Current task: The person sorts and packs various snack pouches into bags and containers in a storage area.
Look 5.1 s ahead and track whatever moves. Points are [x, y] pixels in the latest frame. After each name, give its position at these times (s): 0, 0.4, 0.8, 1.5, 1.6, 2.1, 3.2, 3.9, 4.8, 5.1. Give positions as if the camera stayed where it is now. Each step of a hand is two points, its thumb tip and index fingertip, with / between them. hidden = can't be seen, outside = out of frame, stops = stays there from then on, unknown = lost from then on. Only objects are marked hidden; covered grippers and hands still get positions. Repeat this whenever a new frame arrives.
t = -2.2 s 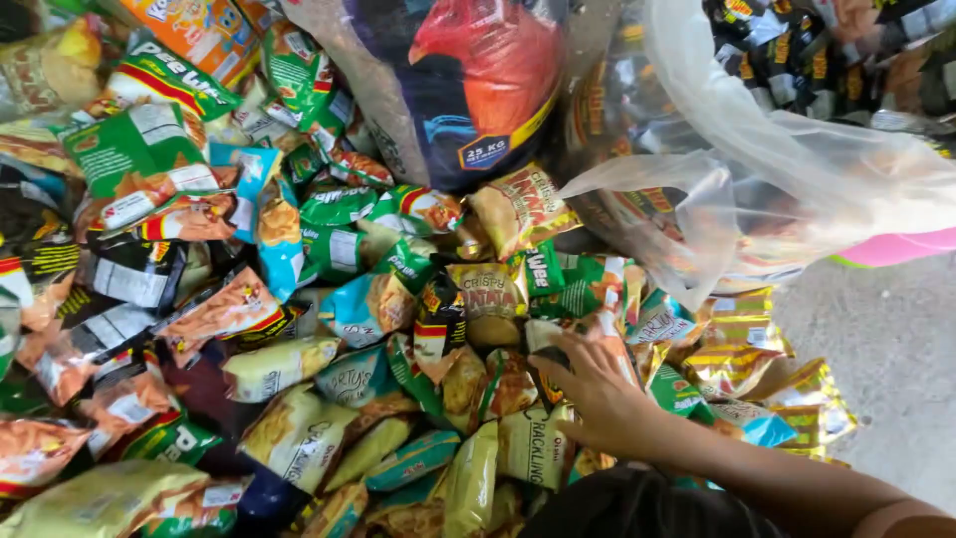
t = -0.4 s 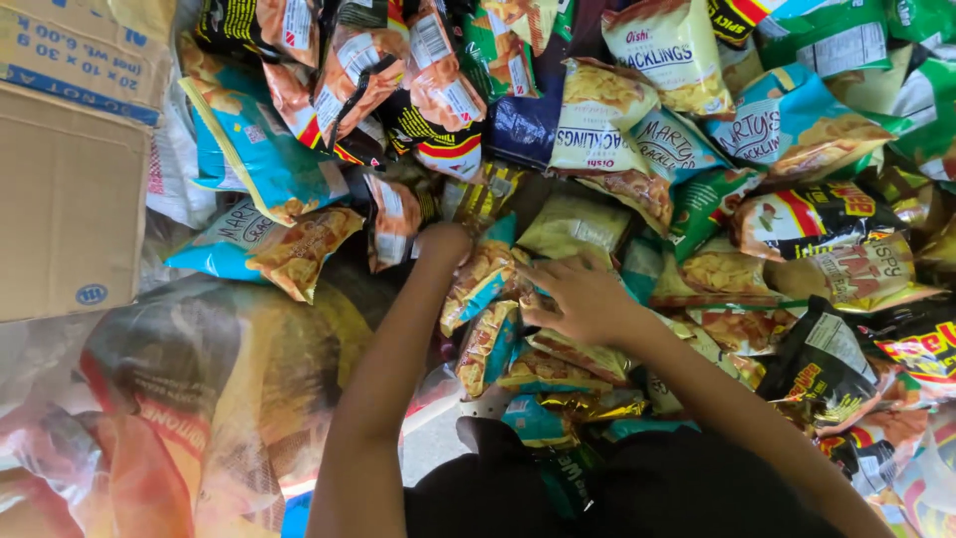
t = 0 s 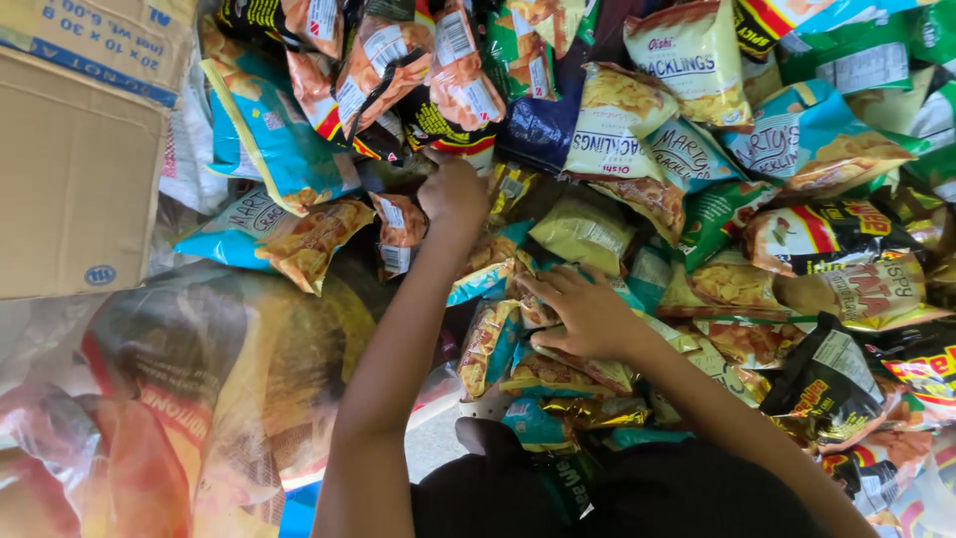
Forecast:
black and orange PeeWee pouch: [456, 93] [449, 79] [544, 155] [486, 158] [504, 159] [637, 220] [723, 274] stops
black and orange PeeWee pouch: [281, 21] [281, 21] [281, 21] [281, 21] [281, 21] [281, 21] [307, 16] outside hidden hidden
left hand: [481, 177]/[432, 162] [497, 122]/[502, 78] [537, 129]/[532, 113] [490, 135]/[420, 90] [493, 151]/[444, 121] [773, 278]/[790, 246] [417, 21]/[405, 14] [869, 228]/[903, 168] [397, 25]/outside [492, 61]/[489, 34]
right hand: [534, 342]/[519, 272] [535, 334]/[518, 270] [536, 319]/[524, 273] [537, 321]/[520, 281] [538, 321]/[520, 281] [535, 316]/[521, 282] [538, 314]/[520, 279] [542, 319]/[538, 280] [533, 315]/[518, 286] [579, 286]/[593, 240]

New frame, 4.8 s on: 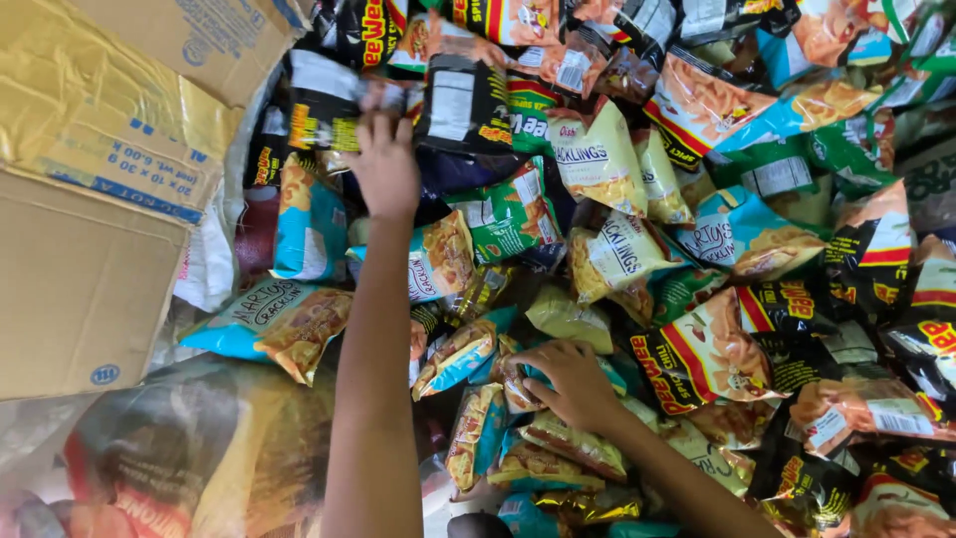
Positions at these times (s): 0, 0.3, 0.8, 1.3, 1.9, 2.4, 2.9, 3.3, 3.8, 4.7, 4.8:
black and orange PeeWee pouch: [341, 105] [409, 113] outside [847, 384] [841, 384] stops
black and orange PeeWee pouch: [463, 90] [463, 90] [463, 90] [463, 90] [536, 135] [531, 151] [763, 229] [740, 398] [671, 360] stops
black and orange PeeWee pouch: hidden outside outside outside outside outside outside outside [927, 277] [927, 277] hidden
black and orange PeeWee pouch: hidden hidden hidden hidden hidden hidden hidden [646, 96] [623, 70] [579, 225] [570, 226]
left hand: [405, 142]/[404, 124] [486, 171]/[483, 152] [888, 525]/[902, 484] [625, 191]/[613, 127] [537, 202]/[551, 166] [532, 211]/[542, 181] [683, 315]/[715, 297] [674, 390]/[683, 393] [570, 256]/[592, 261] [515, 249]/[533, 206] [509, 250]/[525, 210]
right hand: [526, 387]/[511, 360] [568, 355]/[577, 313] outside [880, 385]/[922, 361] [652, 65]/outside [727, 75]/[749, 68] outside [944, 364]/outside [632, 97]/[661, 61] [588, 107]/[604, 47] [581, 107]/[583, 62]

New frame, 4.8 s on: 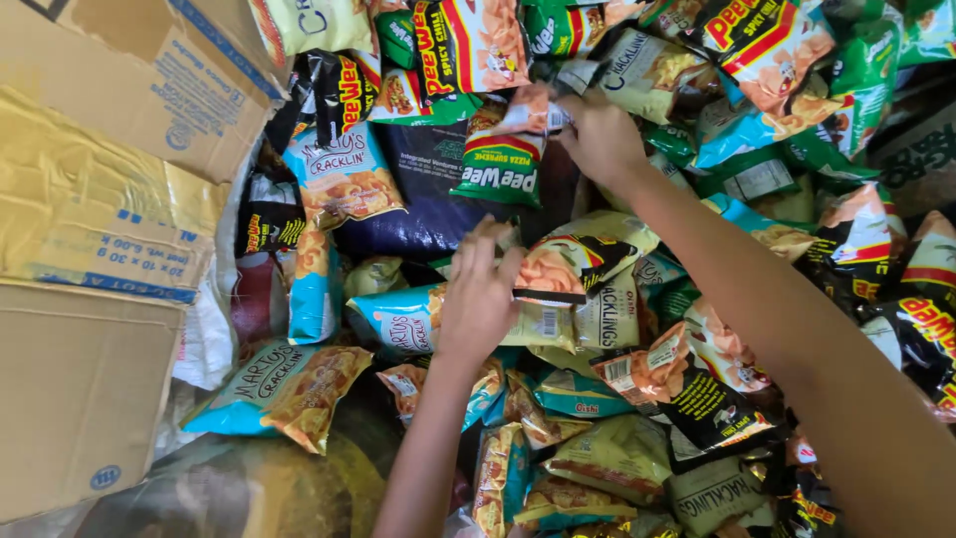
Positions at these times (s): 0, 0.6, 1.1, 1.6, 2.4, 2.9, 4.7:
black and orange PeeWee pouch: [468, 45] [464, 39] [632, 111] outside hidden hidden hidden
black and orange PeeWee pouch: [568, 266] [533, 255] [554, 255] outside hidden hidden hidden
black and orange PeeWee pouch: [535, 112] [496, 229] [499, 234] hidden hidden hidden hidden
black and orange PeeWee pouch: [765, 45] [765, 45] [765, 45] [765, 45] [721, 41] hidden hidden
left hand: [507, 294]/[520, 253] [498, 294]/[494, 252] [510, 292]/[502, 251] outside [390, 171]/[344, 145] [376, 113]/[285, 109] [307, 188]/[272, 178]
right hand: [559, 142]/[557, 98] [489, 101]/[485, 5] [714, 123]/[700, 87] outside [659, 136]/[688, 9] [688, 39]/outside unknown

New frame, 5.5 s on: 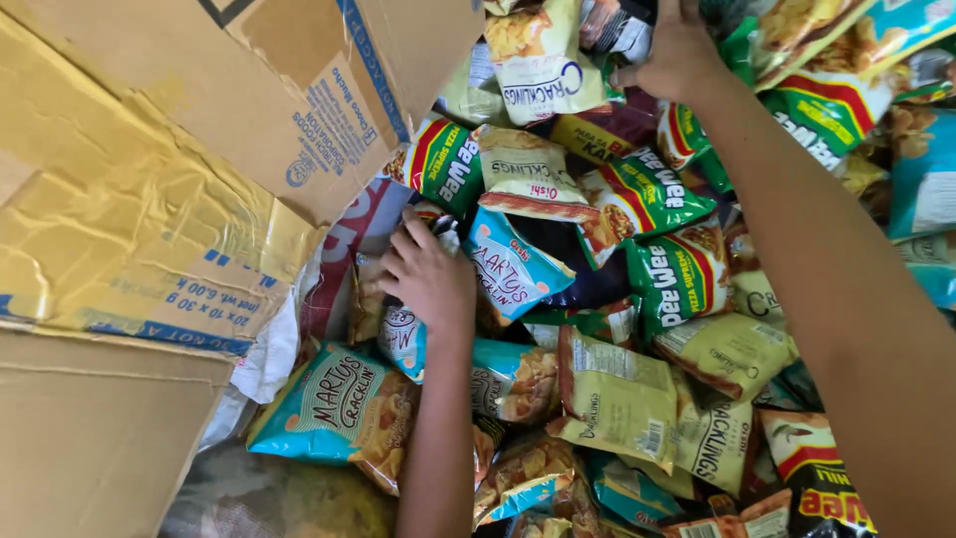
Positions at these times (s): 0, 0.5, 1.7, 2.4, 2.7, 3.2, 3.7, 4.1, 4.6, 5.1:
black and orange PeeWee pouch: [615, 30] [607, 83] hidden hidden hidden hidden hidden hidden hidden hidden
blue Marty's Cracklin' pouch: outside outside outside outside outside [688, 53] [658, 35] [658, 35] hidden hidden
black and orange PeeWee pouch: hidden hidden hidden hidden hidden [798, 23] [721, 71] [724, 63] outside outside
left hand: [442, 247]/[405, 217] [453, 260]/[425, 214] outside/[783, 455] outside [709, 319]/[701, 247] [613, 258]/[600, 203] [603, 263]/[596, 211] [597, 267]/[590, 211] [463, 470]/[454, 427] outside
right hand: [622, 79]/outside [605, 136]/[631, 91] unknown

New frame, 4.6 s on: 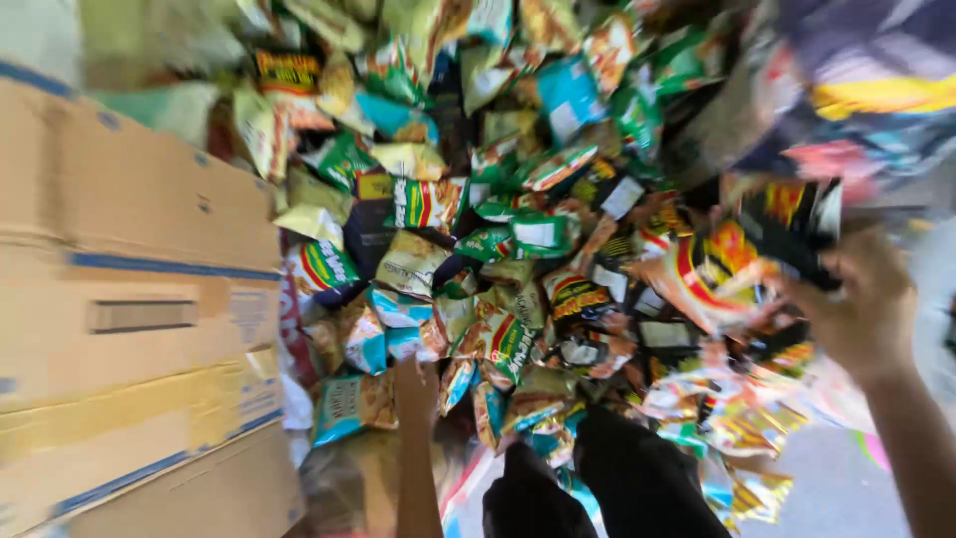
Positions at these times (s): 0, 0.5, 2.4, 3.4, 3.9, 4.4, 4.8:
black and orange PeeWee pouch: [739, 254] outside hidden hidden hidden hidden hidden
left hand: [432, 361]/[417, 346] outside outside outside unknown
right hand: [779, 281]/[827, 286] outside unknown

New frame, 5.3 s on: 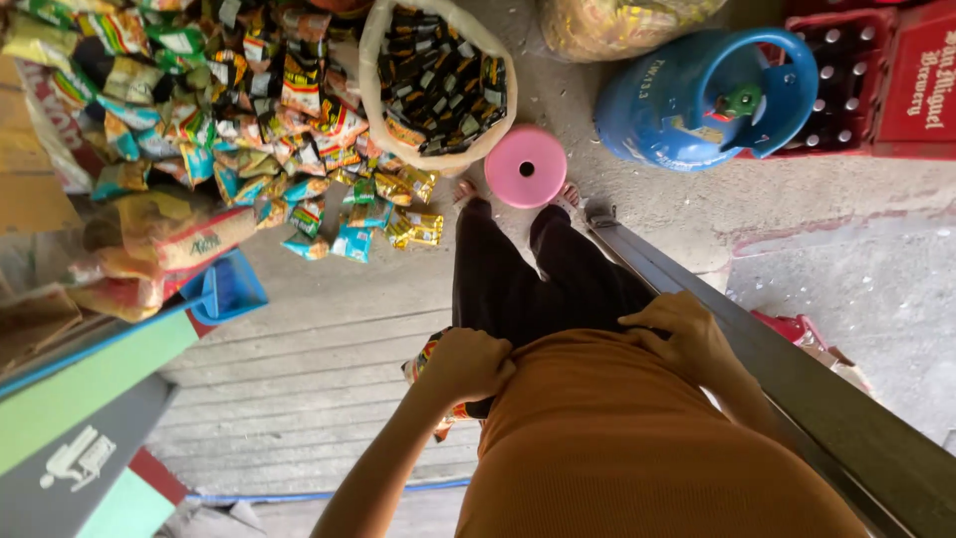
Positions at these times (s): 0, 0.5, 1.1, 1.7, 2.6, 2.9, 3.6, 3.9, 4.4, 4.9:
black and orange PeeWee pouch: [436, 386] [411, 323] [411, 299] [437, 284] [435, 2] [435, 30] [467, 76] [470, 42] [470, 25] outside
left hand: [510, 363]/[494, 363] [444, 267]/[433, 280] [434, 231]/[421, 249] [445, 211]/[442, 222] outside [378, 31]/[396, 5] [387, 80]/[404, 54] [403, 54]/[400, 45] outside outside
right hand: [638, 334]/[630, 320] [601, 238]/[600, 237] [599, 161]/[611, 170] [608, 93]/[618, 100] outside outside outside [495, 51]/[482, 63] [497, 13]/[485, 20] outside

